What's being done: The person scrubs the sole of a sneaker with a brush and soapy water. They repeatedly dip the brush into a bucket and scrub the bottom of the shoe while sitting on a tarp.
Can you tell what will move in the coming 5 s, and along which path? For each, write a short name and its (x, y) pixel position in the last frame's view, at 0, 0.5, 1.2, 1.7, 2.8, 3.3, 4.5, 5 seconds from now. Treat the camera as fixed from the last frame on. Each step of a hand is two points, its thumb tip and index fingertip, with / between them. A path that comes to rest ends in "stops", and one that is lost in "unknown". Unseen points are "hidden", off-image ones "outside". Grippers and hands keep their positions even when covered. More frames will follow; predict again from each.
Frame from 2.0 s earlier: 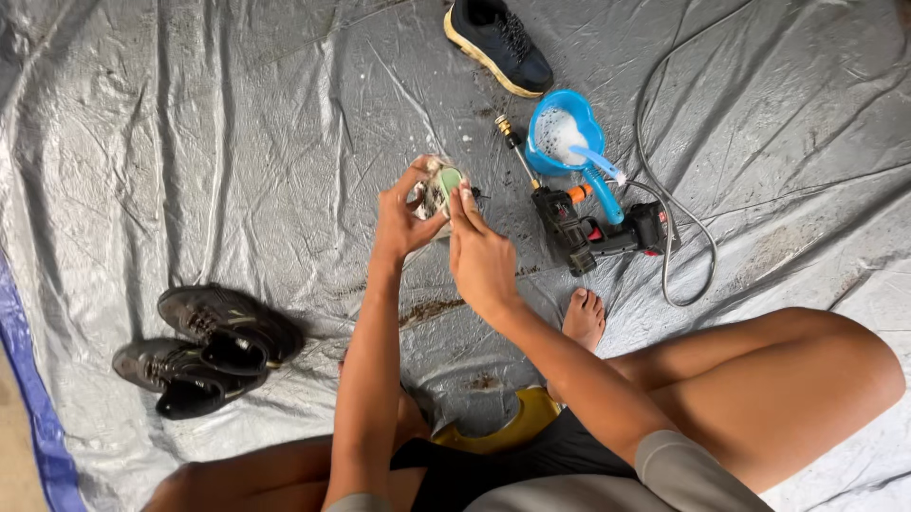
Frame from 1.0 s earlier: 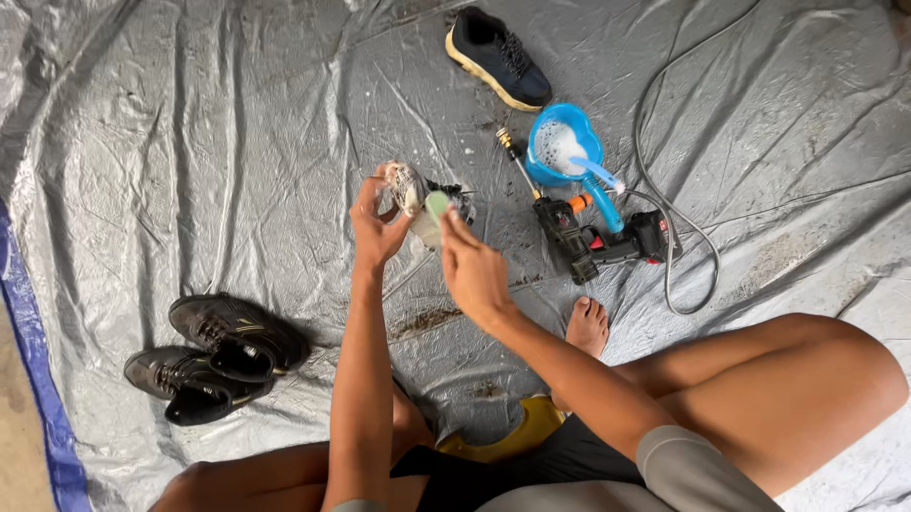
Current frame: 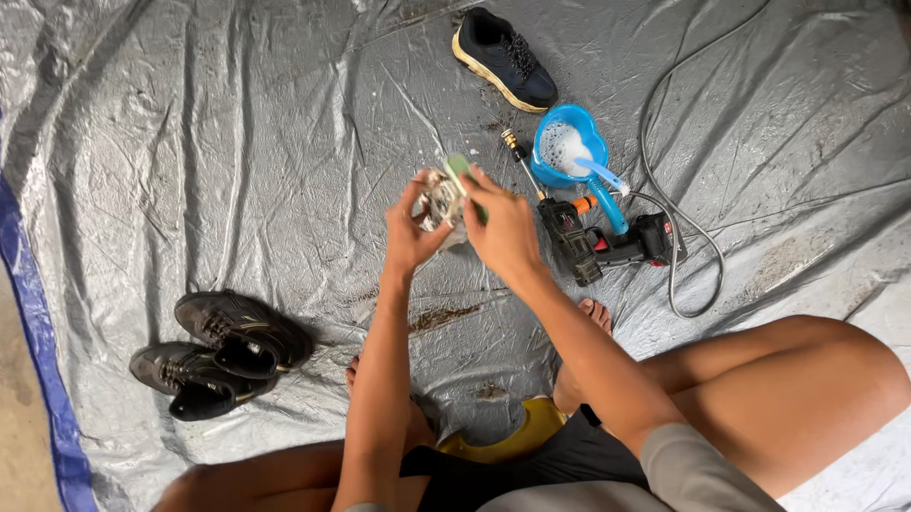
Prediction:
green scrub brush: (460, 174) (455, 174) (431, 152) (449, 175) (445, 180) (442, 149) (457, 183) (438, 161)
left hand: (459, 214)/(441, 186) (449, 204)/(426, 185) (461, 224)/(434, 200) (446, 212)/(417, 193) (461, 217)/(433, 196) (464, 226)/(434, 198) (427, 199)/(432, 177) (424, 211)/(421, 179)
right hand: (464, 201)/(454, 179) (460, 203)/(451, 180) (439, 173)/(427, 158) (454, 200)/(443, 180) (450, 206)/(442, 183) (447, 173)/(440, 152) (461, 208)/(456, 181) (444, 179)/(441, 158)

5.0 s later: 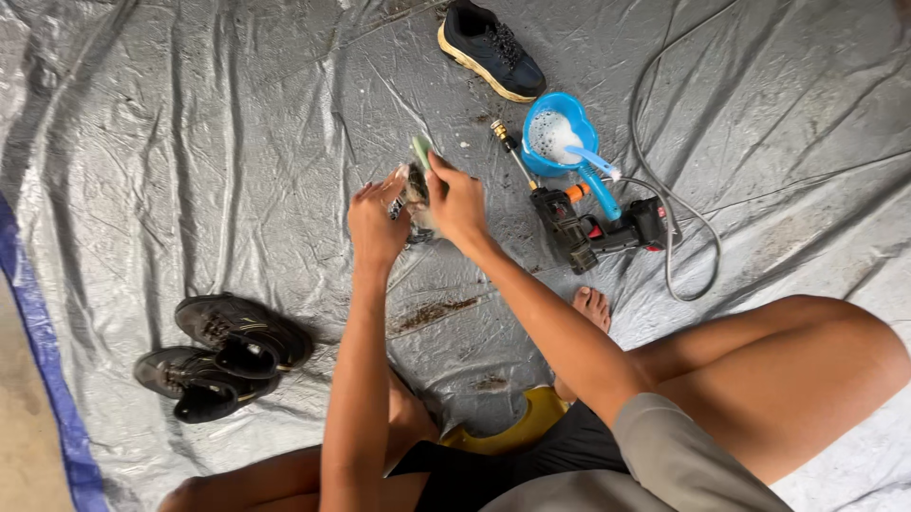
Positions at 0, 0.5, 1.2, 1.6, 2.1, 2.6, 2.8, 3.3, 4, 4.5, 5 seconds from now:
soapy sneaker with patterned sole: (413, 202) (417, 205) (416, 206) (411, 209) (426, 212) (436, 210) (432, 211) (427, 213) (421, 216) (415, 212) (399, 218)
green scrub brush: (423, 155) (436, 162) (428, 182) (421, 184) (439, 159) (449, 151) (441, 167) (441, 160) (436, 151) (449, 166) (406, 190)
left hand: (413, 206)/(408, 175) (397, 217)/(399, 181) (400, 214)/(408, 185) (398, 219)/(407, 188) (424, 222)/(431, 188) (422, 220)/(428, 181) (433, 221)/(437, 182) (401, 225)/(404, 187) (394, 230)/(402, 193) (380, 229)/(382, 194) (389, 223)/(389, 188)
right hand: (429, 173)/(426, 152) (438, 187)/(433, 164) (429, 208)/(423, 183) (425, 210)/(424, 187) (438, 185)/(435, 163) (459, 170)/(451, 151) (442, 190)/(438, 171) (445, 175)/(439, 155) (435, 175)/(427, 160) (447, 187)/(444, 166) (410, 216)/(412, 187)

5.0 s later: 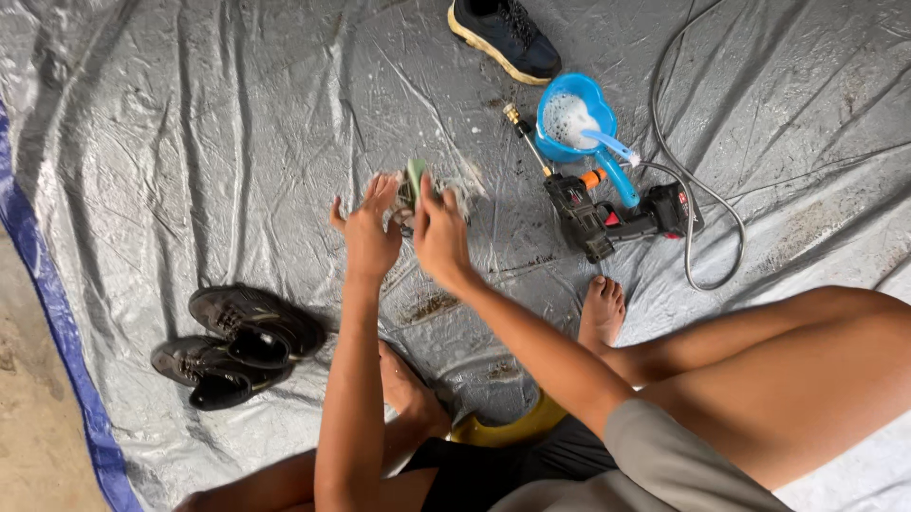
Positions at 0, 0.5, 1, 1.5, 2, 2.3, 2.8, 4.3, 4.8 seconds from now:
soapy sneaker with patterned sole: (408, 208) (411, 206) (425, 196) (422, 200) (437, 195) (430, 193) (444, 193) (441, 201) (431, 207)
green scrub brush: (416, 179) (413, 151) (441, 169) (431, 173) (470, 164) (476, 163) (476, 163) (464, 181) (438, 170)
left hand: (399, 214)/(398, 177) (413, 214)/(409, 179) (413, 210)/(408, 174) (427, 217)/(426, 168) (432, 217)/(414, 164) (419, 210)/(400, 160) (431, 229)/(417, 166) (468, 216)/(437, 171) (426, 189)/(424, 159)
right hand: (420, 206)/(422, 176) (422, 171)/(416, 146) (447, 194)/(443, 166) (435, 202)/(438, 173) (475, 185)/(475, 162) (478, 187)/(477, 162) (478, 179)/(485, 152) (474, 209)/(467, 178) (444, 201)/(445, 166)

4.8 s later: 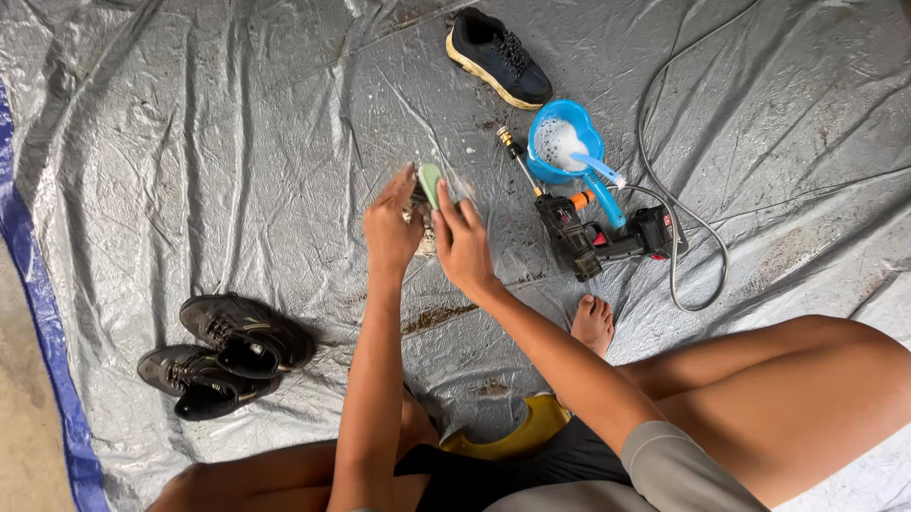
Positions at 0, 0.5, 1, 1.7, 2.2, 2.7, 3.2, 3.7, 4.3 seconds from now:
soapy sneaker with patterned sole: (424, 220) (439, 219) (437, 221) (437, 212) (446, 220) stops
green scrub brush: (431, 185) (456, 190) (467, 187) (456, 205) (459, 198) (460, 191) (458, 187) (455, 190) (465, 229)
left hand: (420, 203)/(419, 175) (433, 203)/(441, 173) (443, 195)/(439, 170) (463, 273)/(435, 208) (490, 287)/(455, 218) (487, 285)/(453, 215) (484, 282)/(452, 217) (472, 282)/(448, 214) (466, 274)/(447, 213)
right hand: (437, 215)/(438, 182) (460, 218)/(466, 186) (462, 205)/(469, 172) (463, 230)/(461, 202) (459, 214)/(461, 195) (461, 215)/(464, 186) (460, 213)/(463, 182) (457, 215)/(460, 185) (464, 256)/(466, 227)

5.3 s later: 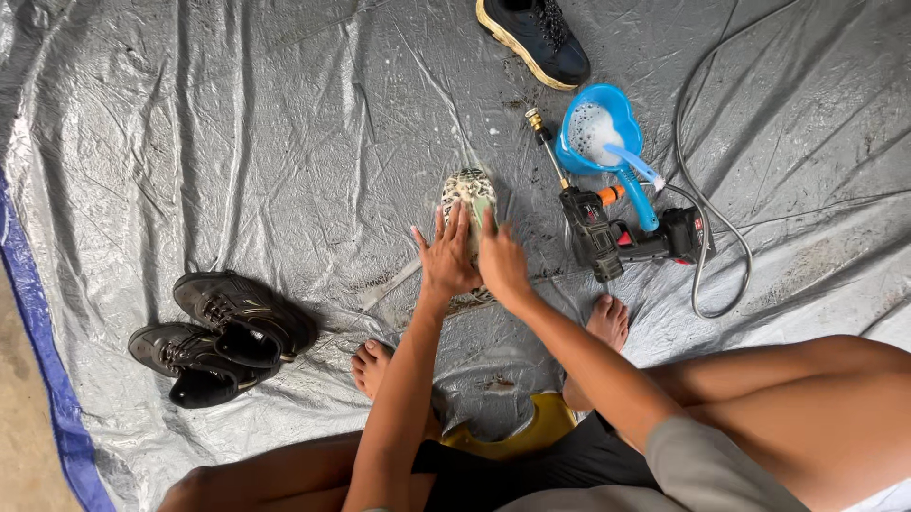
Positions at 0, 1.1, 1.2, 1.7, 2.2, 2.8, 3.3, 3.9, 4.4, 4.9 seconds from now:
green scrub brush: (483, 213) (472, 208) (471, 189) (476, 181) (461, 206) (490, 211) (474, 200) (469, 213) (459, 187) (476, 210)
left hand: (484, 278)/(464, 205) (465, 280)/(466, 228) (466, 280)/(465, 231) (475, 282)/(461, 229) (463, 275)/(462, 231) (444, 262)/(451, 195) (452, 254)/(450, 207) (457, 258)/(453, 217) (455, 255)/(452, 215) (453, 253)/(449, 210)
right hand: (486, 244)/(487, 212) (473, 236)/(476, 211) (470, 216)/(472, 190) (470, 216)/(482, 182) (468, 240)/(469, 201) (489, 238)/(491, 208) (475, 234)/(479, 201) (477, 245)/(471, 209) (469, 221)/(462, 185) (483, 242)/(477, 208)

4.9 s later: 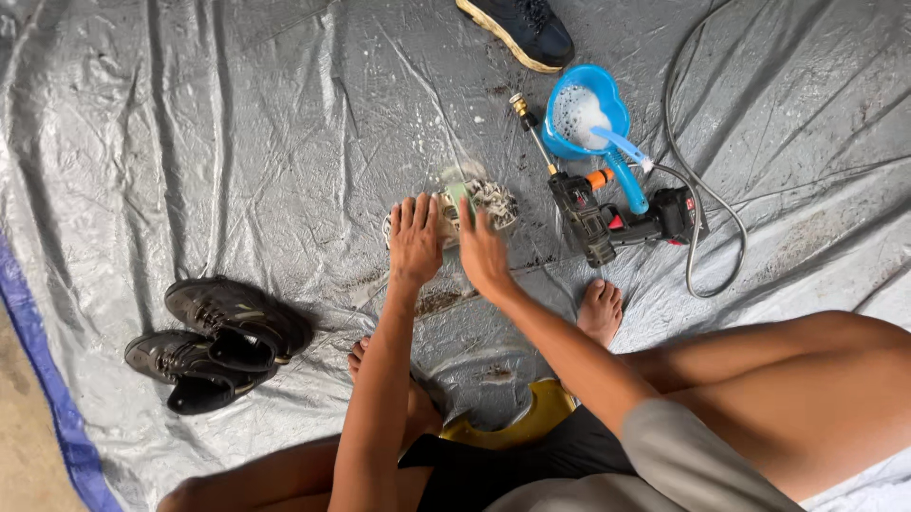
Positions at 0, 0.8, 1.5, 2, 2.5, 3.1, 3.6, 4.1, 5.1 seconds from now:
green scrub brush: (460, 199) (468, 178) (479, 189) (460, 171) (467, 180) (487, 205) (483, 184) (479, 173) (508, 204)
right hand: (469, 231)/(461, 197) (470, 209)/(470, 178) (480, 212)/(481, 182) (466, 188)/(460, 166) (472, 201)/(465, 177) (494, 227)/(486, 202) (485, 198)/(480, 176) (484, 194)/(478, 171) (506, 223)/(506, 201)

